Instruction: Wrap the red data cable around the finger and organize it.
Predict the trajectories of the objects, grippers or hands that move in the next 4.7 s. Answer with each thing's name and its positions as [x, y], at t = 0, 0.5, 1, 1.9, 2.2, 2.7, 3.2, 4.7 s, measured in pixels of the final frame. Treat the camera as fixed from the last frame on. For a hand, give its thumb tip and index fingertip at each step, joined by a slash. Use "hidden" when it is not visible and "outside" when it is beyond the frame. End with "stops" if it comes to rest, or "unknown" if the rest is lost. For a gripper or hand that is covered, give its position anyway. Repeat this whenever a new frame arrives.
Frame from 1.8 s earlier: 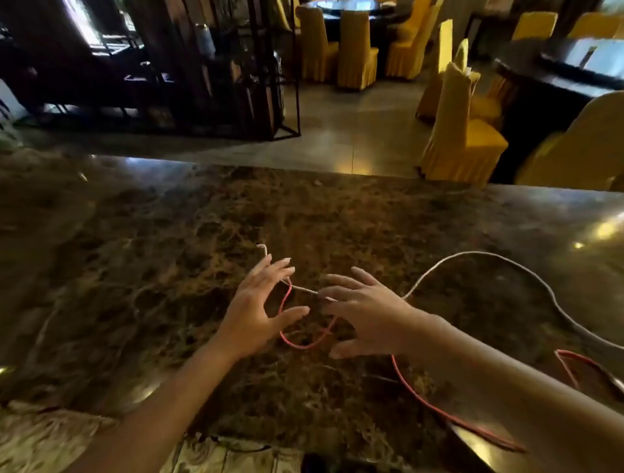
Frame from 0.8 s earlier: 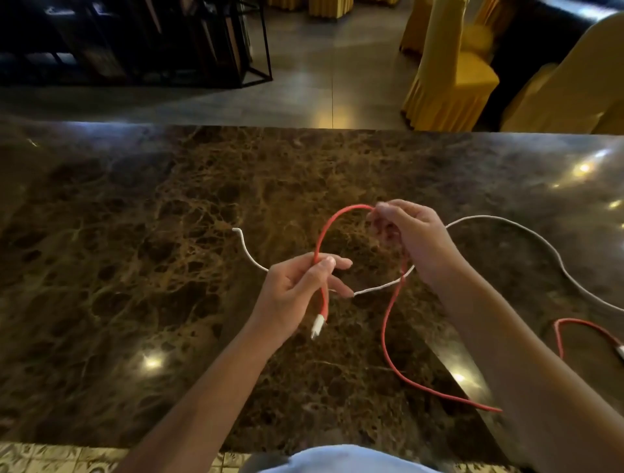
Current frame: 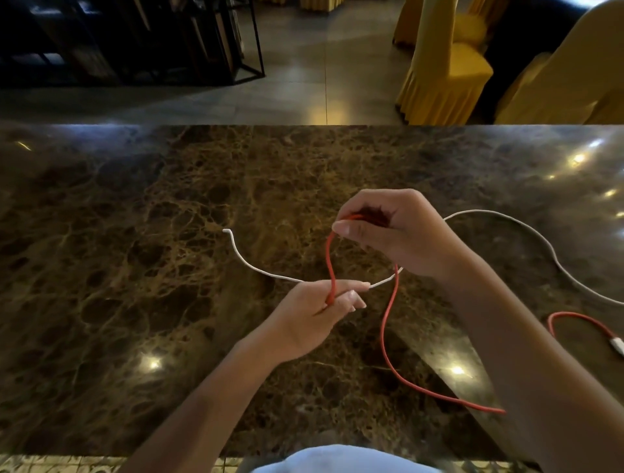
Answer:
red data cable: [385, 322] [385, 320] [417, 347] [353, 289] [327, 254] [310, 262] [330, 267] [353, 284]
left hand: [349, 290]/[364, 283] [368, 294]/[393, 277] [304, 225]/[315, 194] [369, 326]/[406, 317] [358, 275]/[379, 227] [325, 255]/[339, 227] [348, 245]/[381, 254] [359, 289]/[406, 289]
right hand: [338, 229]/[336, 226] [350, 223]/[346, 224] [333, 280]/[327, 287] [343, 255]/[347, 264] [336, 272]/[347, 284] [337, 304]/[344, 316] [338, 272]/[340, 283] [348, 255]/[347, 272]

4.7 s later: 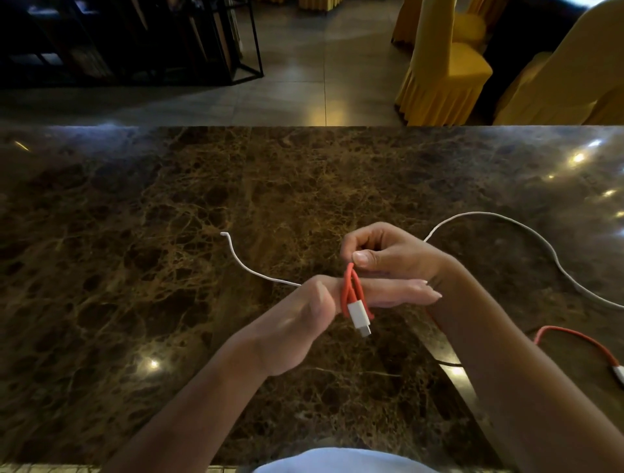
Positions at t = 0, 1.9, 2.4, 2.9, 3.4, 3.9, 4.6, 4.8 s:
red data cable: [352, 289] [357, 280] [339, 267] [297, 217] [318, 252] [364, 300] [360, 282] [374, 303]
left hand: [359, 298]/[406, 294] [403, 312]/[423, 246] [406, 343]/[396, 226] [321, 198]/[332, 159] [370, 299]/[356, 219] [398, 373]/[422, 279] [390, 326]/[394, 265] [412, 379]/[440, 281]
right hand: [347, 261]/[347, 277] [348, 268]/[348, 287] [351, 257]/[355, 282] [340, 244]/[360, 279] [366, 270]/[354, 282] [350, 174]/[396, 209] [318, 168]/[363, 212] [362, 153]/[379, 194]

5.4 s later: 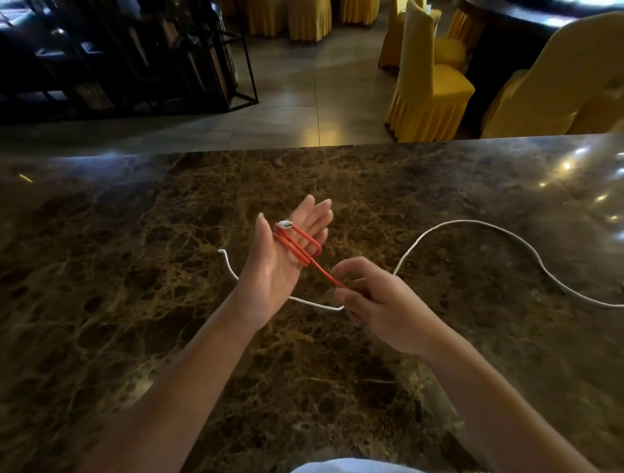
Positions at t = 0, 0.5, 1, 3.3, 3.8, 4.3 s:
red data cable: [298, 246] [318, 271] [316, 276] [322, 291] [321, 289] [299, 276]
left hand: [284, 211]/[315, 203] [301, 238]/[328, 234] [294, 241]/[327, 235] [299, 255]/[330, 242] [311, 254]/[330, 238] [251, 235]/[310, 232]
right hand: [336, 289]/[331, 286] [355, 246]/[347, 248] [350, 257]/[340, 247] [339, 273]/[329, 273] [323, 273]/[333, 282] [318, 302]/[299, 275]

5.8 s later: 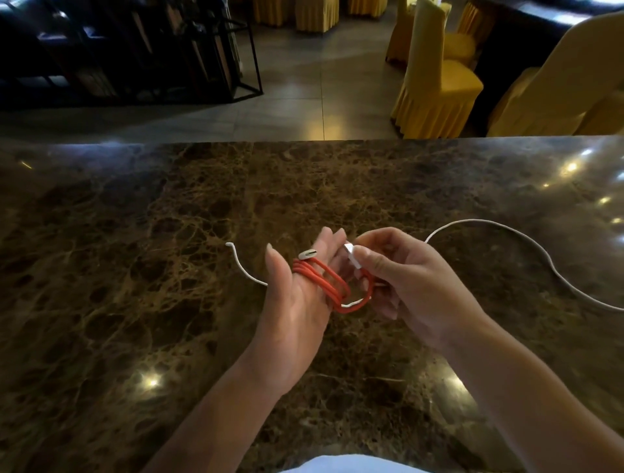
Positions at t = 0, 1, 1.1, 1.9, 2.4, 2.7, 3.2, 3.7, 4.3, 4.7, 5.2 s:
red data cable: [327, 283] [327, 288] [317, 281] [306, 273] [309, 272] [309, 267] [327, 289] [304, 270] [301, 270] [290, 261] [306, 272]
left hand: [287, 247]/[323, 227] [287, 247]/[334, 245] [264, 244]/[314, 238] [251, 238]/[317, 249] [246, 224]/[318, 240] [242, 219]/[315, 227] [281, 222]/[366, 242] [235, 223]/[311, 226] [242, 230]/[320, 236] [242, 229]/[316, 235] [233, 226]/[315, 229]
right hand: [357, 251]/[349, 254] [346, 266]/[327, 263] [358, 261]/[350, 256] [322, 302]/[311, 311] [354, 263]/[349, 273] [348, 259]/[338, 255] [345, 286]/[329, 273] [334, 263]/[329, 245] [322, 281]/[306, 246] [288, 288]/[291, 271] [334, 251]/[332, 265]

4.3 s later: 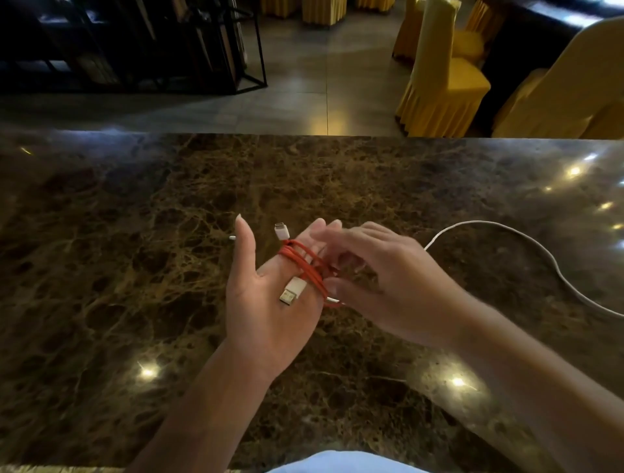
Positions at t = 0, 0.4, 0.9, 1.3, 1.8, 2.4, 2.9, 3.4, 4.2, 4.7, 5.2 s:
red data cable: [309, 267] [297, 257] [314, 269] [323, 277] [330, 286] [319, 264] [328, 279] [309, 261] [329, 310] [330, 336] [332, 364]
left hand: [250, 224]/[328, 233] [250, 223]/[323, 232] [242, 220]/[322, 226] [265, 225]/[330, 236] [300, 226]/[370, 244] [291, 216]/[347, 219] [316, 234]/[356, 233] [271, 217]/[327, 214] [302, 246]/[376, 265] unknown
right hand: [330, 279]/[315, 242] [296, 286]/[299, 268] [345, 249]/[341, 263] [328, 265]/[323, 251] [345, 289]/[341, 283] [351, 265]/[342, 266] [350, 277]/[324, 271] [331, 256]/[326, 255] [339, 245]/[316, 264] unknown

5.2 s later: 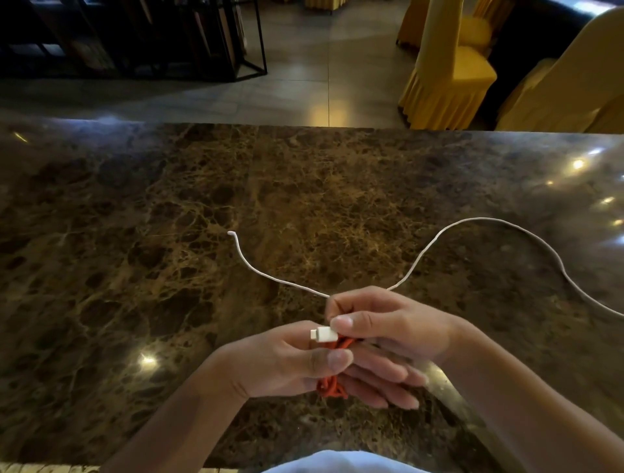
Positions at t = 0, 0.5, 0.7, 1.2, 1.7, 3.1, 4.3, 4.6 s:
red data cable: [332, 369] [330, 323] [320, 295] [315, 298] [327, 306] [278, 310] [99, 287] [90, 285]
left hand: [366, 343]/[404, 357] [324, 262]/[392, 337] [325, 248]/[376, 294] [314, 258]/[365, 267] [330, 268]/[376, 294] [259, 307]/[262, 304] [67, 278]/[53, 291] [49, 277]/[61, 294]
right hand: [329, 320]/[346, 351] [341, 282]/[342, 311] [354, 265]/[328, 331] [342, 287]/[338, 316] [351, 277]/[348, 299] [275, 288]/[287, 298] [100, 265]/[113, 250] [96, 256]/[114, 257]

